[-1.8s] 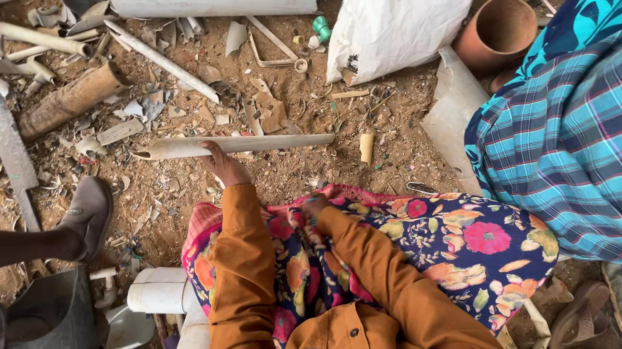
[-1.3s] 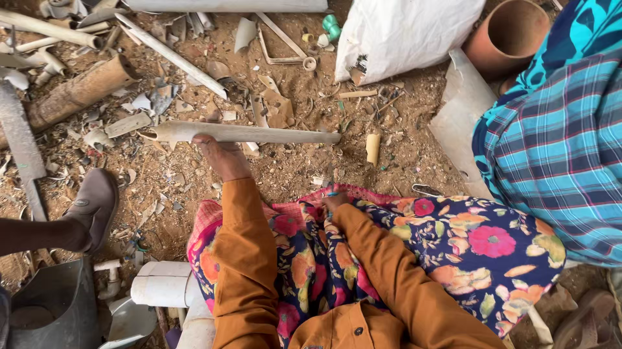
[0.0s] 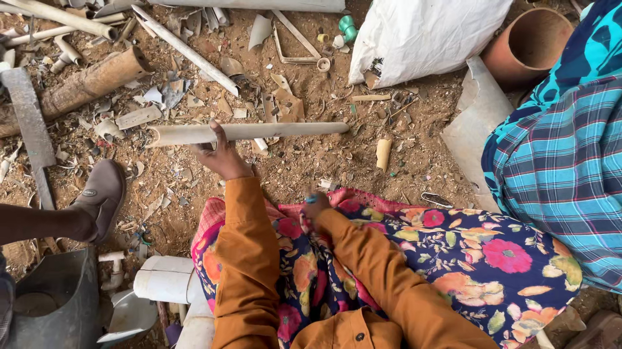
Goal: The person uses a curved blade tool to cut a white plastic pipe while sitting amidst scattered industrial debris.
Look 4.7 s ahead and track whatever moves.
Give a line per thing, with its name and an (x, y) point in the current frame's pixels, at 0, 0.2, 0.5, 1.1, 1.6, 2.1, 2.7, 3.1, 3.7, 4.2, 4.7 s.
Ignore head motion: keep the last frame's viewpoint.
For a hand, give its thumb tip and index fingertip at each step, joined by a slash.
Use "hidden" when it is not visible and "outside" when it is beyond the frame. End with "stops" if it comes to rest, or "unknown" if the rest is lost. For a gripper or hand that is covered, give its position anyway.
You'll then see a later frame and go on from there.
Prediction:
white plastic pipe with jagged ends: (247, 131) (247, 133) (246, 133) (251, 131) (254, 136) (246, 138) (255, 135) (253, 139) (253, 146) (257, 137) (260, 128)
curved sickle with blue handle: (311, 192) (322, 186) (337, 180) (318, 188) (300, 198) (295, 193) (335, 170) (332, 172) (332, 195) (332, 177) (333, 176)
left hand: (212, 125)/(201, 127) (216, 125)/(192, 133) (207, 124)/(188, 132) (219, 126)/(207, 121) (209, 134)/(213, 129) (205, 136)/(195, 133) (204, 127)/(202, 128) (189, 133)/(199, 133) (182, 142)/(197, 147) (205, 133)/(207, 129) (214, 129)/(221, 114)
right hand: (301, 209)/(301, 200) (313, 203)/(315, 195) (312, 205)/(316, 201) (310, 206)/(314, 200) (289, 215)/(297, 212) (300, 211)/(300, 205) (314, 207)/(322, 196) (326, 202)/(328, 197) (324, 206)/(325, 205) (321, 205)/(325, 203) (326, 195)/(337, 185)

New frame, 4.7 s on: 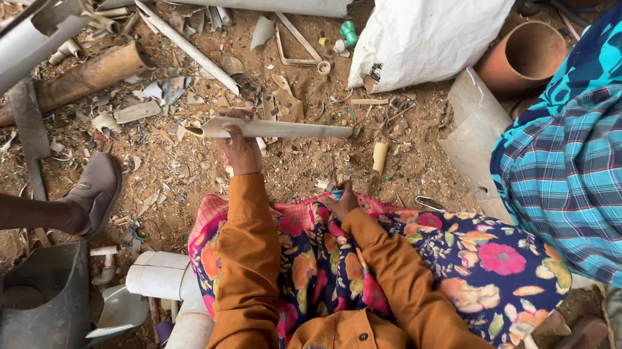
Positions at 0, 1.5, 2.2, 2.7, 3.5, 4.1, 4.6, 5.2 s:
white plastic pipe with jagged ends: (270, 129) (269, 132) (262, 131) (263, 132) (266, 120) (267, 137) (265, 142) (263, 141)
curved sickle with blue handle: (335, 180) (326, 175) (289, 171) (321, 183) (337, 166) (298, 194) (303, 184) (330, 184)
left hand: (226, 127)/(232, 113) (212, 138)/(222, 118) (209, 143)/(221, 126) (210, 130)/(219, 118) (209, 131)/(227, 121) (213, 133)/(219, 132) (209, 133)/(213, 134) (215, 130)/(218, 130)
right hand: (328, 199)/(339, 190) (305, 202)/(309, 190) (282, 209)/(288, 198) (311, 197)/(314, 197) (306, 205)/(309, 190) (301, 211)/(300, 197) (306, 210)/(306, 197) (327, 202)/(328, 196)

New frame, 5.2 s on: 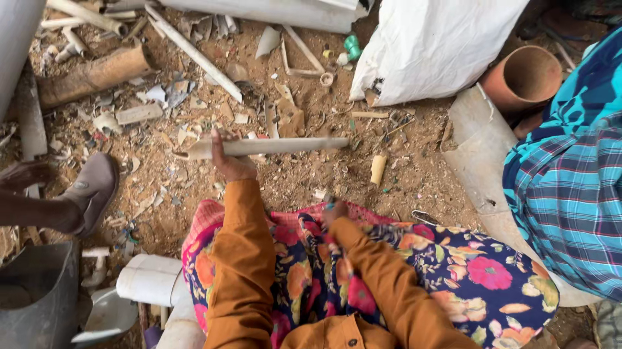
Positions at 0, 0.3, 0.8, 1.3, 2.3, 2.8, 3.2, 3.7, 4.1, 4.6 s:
curved sickle with blue handle: (329, 192) (340, 181) (339, 178) (322, 192) (300, 205) (319, 203) (314, 204) (325, 199) (313, 207) (343, 184)
left hand: (220, 133)/(222, 133) (218, 138)/(217, 134) (231, 138)/(227, 138) (230, 126)/(226, 131) (214, 131)/(223, 132) (217, 130)/(224, 127) (228, 126)/(227, 120) (211, 128)/(217, 123) (212, 130)/(212, 125) (218, 126)/(216, 122)
right hand: (325, 209)/(326, 203) (326, 211)/(331, 199) (326, 210)/(330, 208) (314, 208)/(318, 205) (299, 211)/(299, 209) (321, 213)/(321, 206) (310, 211)/(308, 207) (320, 209)/(323, 203) (308, 216)/(306, 207) (321, 204)/(323, 201)

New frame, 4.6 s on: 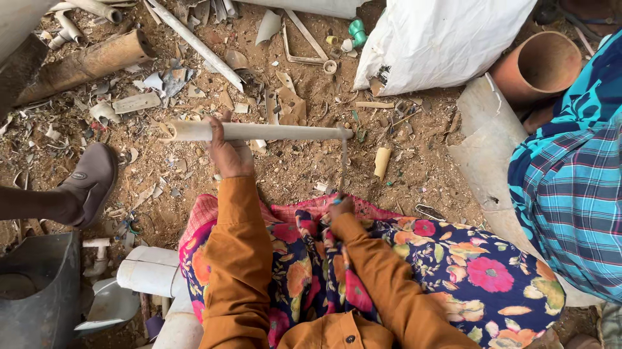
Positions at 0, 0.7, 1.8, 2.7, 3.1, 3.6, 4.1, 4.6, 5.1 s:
white plastic pipe with jagged ends: (259, 132) (267, 132) (264, 137) (268, 135) (273, 134) (270, 143) (269, 138) (280, 145) (347, 70)
curved sickle with blue handle: (343, 177) (301, 199) (332, 174) (306, 194) (321, 174) (295, 179) (298, 188) (380, 149) (397, 50)
left hand: (210, 122)/(209, 117) (234, 123)/(222, 119) (209, 131)/(218, 126) (213, 127)/(220, 120) (227, 142)/(231, 120) (208, 145)/(220, 128) (212, 144)/(225, 134) (158, 182)/(195, 156) (289, 188)/(287, 186)
right hand: (321, 198)/(322, 195) (299, 210)/(302, 198) (306, 214)/(304, 207) (297, 212)/(300, 210) (310, 211)/(314, 211) (291, 221)/(297, 220) (296, 212)/(299, 213) (357, 141)/(352, 143) (347, 63)/(352, 57)

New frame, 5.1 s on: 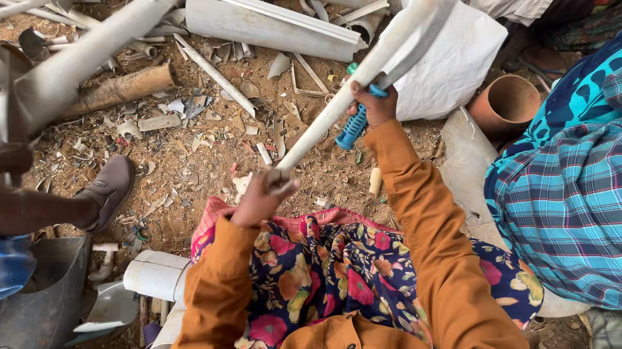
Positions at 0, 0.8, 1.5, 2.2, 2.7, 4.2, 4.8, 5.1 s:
white plastic pipe with jagged ends: (352, 91) (270, 126) (269, 150) (241, 147) (244, 145) (262, 143) (229, 145) (226, 144)
curved sickle with blue handle: (391, 78) (355, 179) (312, 215) (340, 187) (315, 203) (307, 197) (351, 195) (335, 192)
left hand: (298, 187)/(296, 186) (280, 122)/(271, 115) (256, 131)/(255, 141) (208, 137)/(219, 136) (216, 138)/(237, 138) (252, 143)/(267, 134) (211, 151)/(228, 139) (217, 152)/(230, 137)
right hand: (352, 85)/(355, 82) (342, 177)/(349, 182) (299, 220)/(307, 216) (332, 205)/(336, 204) (310, 212)/(311, 212) (306, 221)/(310, 220) (331, 216)/(334, 215) (321, 216)/(326, 209)

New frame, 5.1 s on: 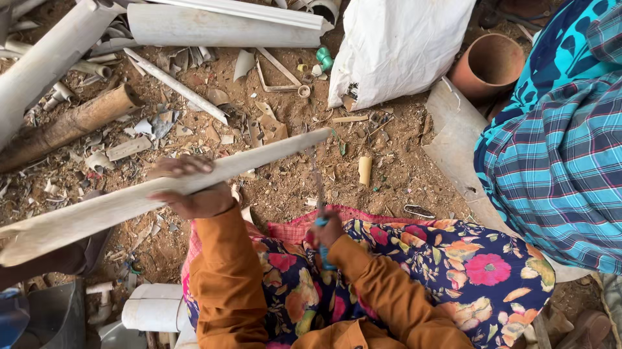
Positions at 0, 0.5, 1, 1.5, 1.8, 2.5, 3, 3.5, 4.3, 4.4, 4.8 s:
white plastic pipe with jagged ends: (177, 185) (181, 181) (197, 178) (170, 181) (174, 184) (191, 178) (204, 174) (236, 161) (210, 176) (222, 180) (230, 178)
curved sickle with blue handle: (321, 196) (320, 195) (287, 200) (328, 196) (318, 214) (324, 206) (320, 211) (308, 185) (346, 175) (336, 182) (315, 208)
left hand: (169, 196)/(180, 176) (163, 192)/(175, 169) (202, 181)/(191, 165) (155, 193)/(150, 173) (154, 200)/(160, 176) (127, 214)/(151, 181) (149, 189)/(161, 166) (169, 171)/(190, 165) (175, 188)/(197, 182) (186, 185)/(207, 177) (218, 176)/(229, 169)
right hand: (310, 223)/(314, 215) (309, 223)/(313, 220) (289, 241)/(296, 236) (315, 224)/(323, 219) (309, 231)/(311, 224) (313, 217)/(315, 223) (312, 219)/(311, 221) (299, 217)/(302, 211) (333, 184)/(322, 197) (329, 185)/(319, 198) (313, 205)/(305, 219)

